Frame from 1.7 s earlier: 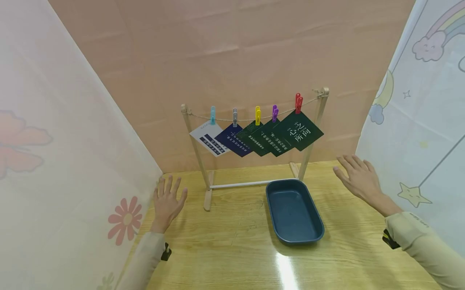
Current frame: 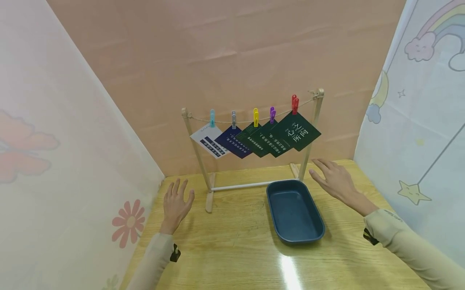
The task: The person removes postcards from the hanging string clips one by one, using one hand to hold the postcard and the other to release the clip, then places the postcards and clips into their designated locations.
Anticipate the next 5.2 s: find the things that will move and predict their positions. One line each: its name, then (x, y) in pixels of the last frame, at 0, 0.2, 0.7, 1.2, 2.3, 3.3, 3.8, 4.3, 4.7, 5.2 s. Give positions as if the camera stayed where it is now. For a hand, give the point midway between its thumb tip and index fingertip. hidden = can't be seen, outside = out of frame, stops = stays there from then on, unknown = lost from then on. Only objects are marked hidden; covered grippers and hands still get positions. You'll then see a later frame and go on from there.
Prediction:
left hand: (191, 188) (192, 188) (193, 187) (194, 187) (201, 185) (205, 182) (208, 181) (208, 178) (209, 177) (209, 172)
right hand: (318, 167) (315, 167) (310, 168) (301, 168) (291, 166) (281, 164) (274, 161) (269, 153) (265, 148) (254, 137)

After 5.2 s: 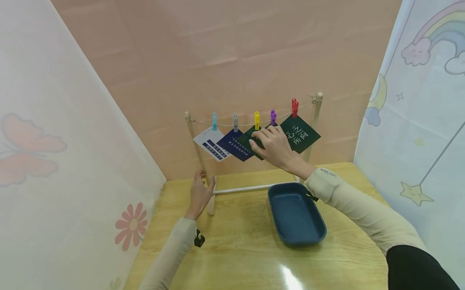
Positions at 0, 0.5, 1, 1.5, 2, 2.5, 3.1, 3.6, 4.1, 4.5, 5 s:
left hand: (211, 174) (212, 173) (212, 171) (213, 168) (213, 165) (213, 159) (212, 155) stops
right hand: (255, 139) (245, 133) (234, 130) (223, 124) (216, 116) (212, 116) (211, 117) (210, 119) (216, 117) stops

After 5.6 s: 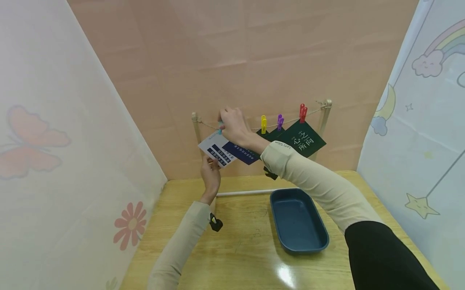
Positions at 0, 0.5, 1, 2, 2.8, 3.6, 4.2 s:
white postcard with navy text bars: (218, 149) (218, 149) (218, 149) (221, 154) (222, 155) (224, 163) (225, 166)
light blue clothespin: (220, 129) (222, 128) (223, 127) (226, 123) (226, 124) (229, 136) (234, 144)
left hand: (218, 158) (219, 158) (220, 158) (219, 163) (219, 165) (221, 171) (221, 175)
right hand: (224, 123) (227, 123) (228, 120) (229, 117) (229, 123) (234, 134) (232, 146)

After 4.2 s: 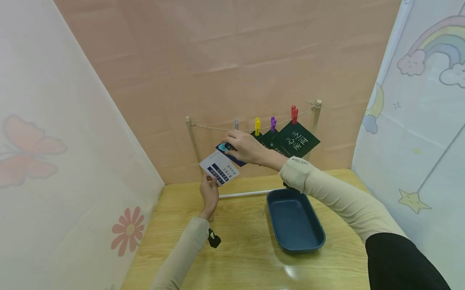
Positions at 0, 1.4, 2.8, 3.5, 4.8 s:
white postcard with navy text bars: (219, 168) (219, 174) (227, 187) (233, 195) (240, 214)
light blue clothespin: (227, 146) (235, 159) (250, 173) (259, 179) (275, 195)
left hand: (217, 177) (218, 184) (224, 196) (229, 205) (234, 222)
right hand: (226, 148) (240, 161) (258, 173) (268, 180) (284, 197)

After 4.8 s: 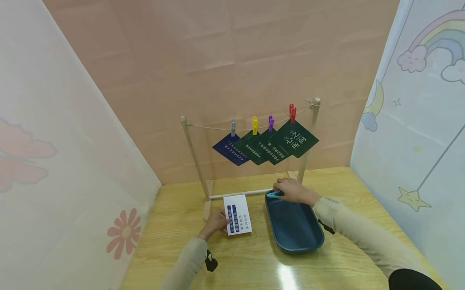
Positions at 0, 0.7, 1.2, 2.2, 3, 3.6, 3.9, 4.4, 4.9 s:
white postcard with navy text bars: (238, 214) (240, 222) (240, 226) (241, 229) stops
light blue clothespin: (273, 195) (277, 202) (279, 203) stops
left hand: (231, 222) (233, 230) (233, 233) (235, 235) (233, 233) (231, 220) (231, 210) (231, 202) (229, 194)
right hand: (282, 197) (287, 205) (288, 207) (288, 208) (290, 206) (288, 201) (285, 196) (279, 188) (273, 180)

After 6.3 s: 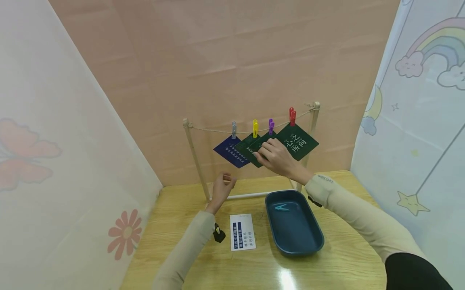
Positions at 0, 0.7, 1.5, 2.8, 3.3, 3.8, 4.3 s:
left hand: (236, 177) (238, 169) stops
right hand: (261, 155) (245, 131) (232, 125) (234, 128) stops

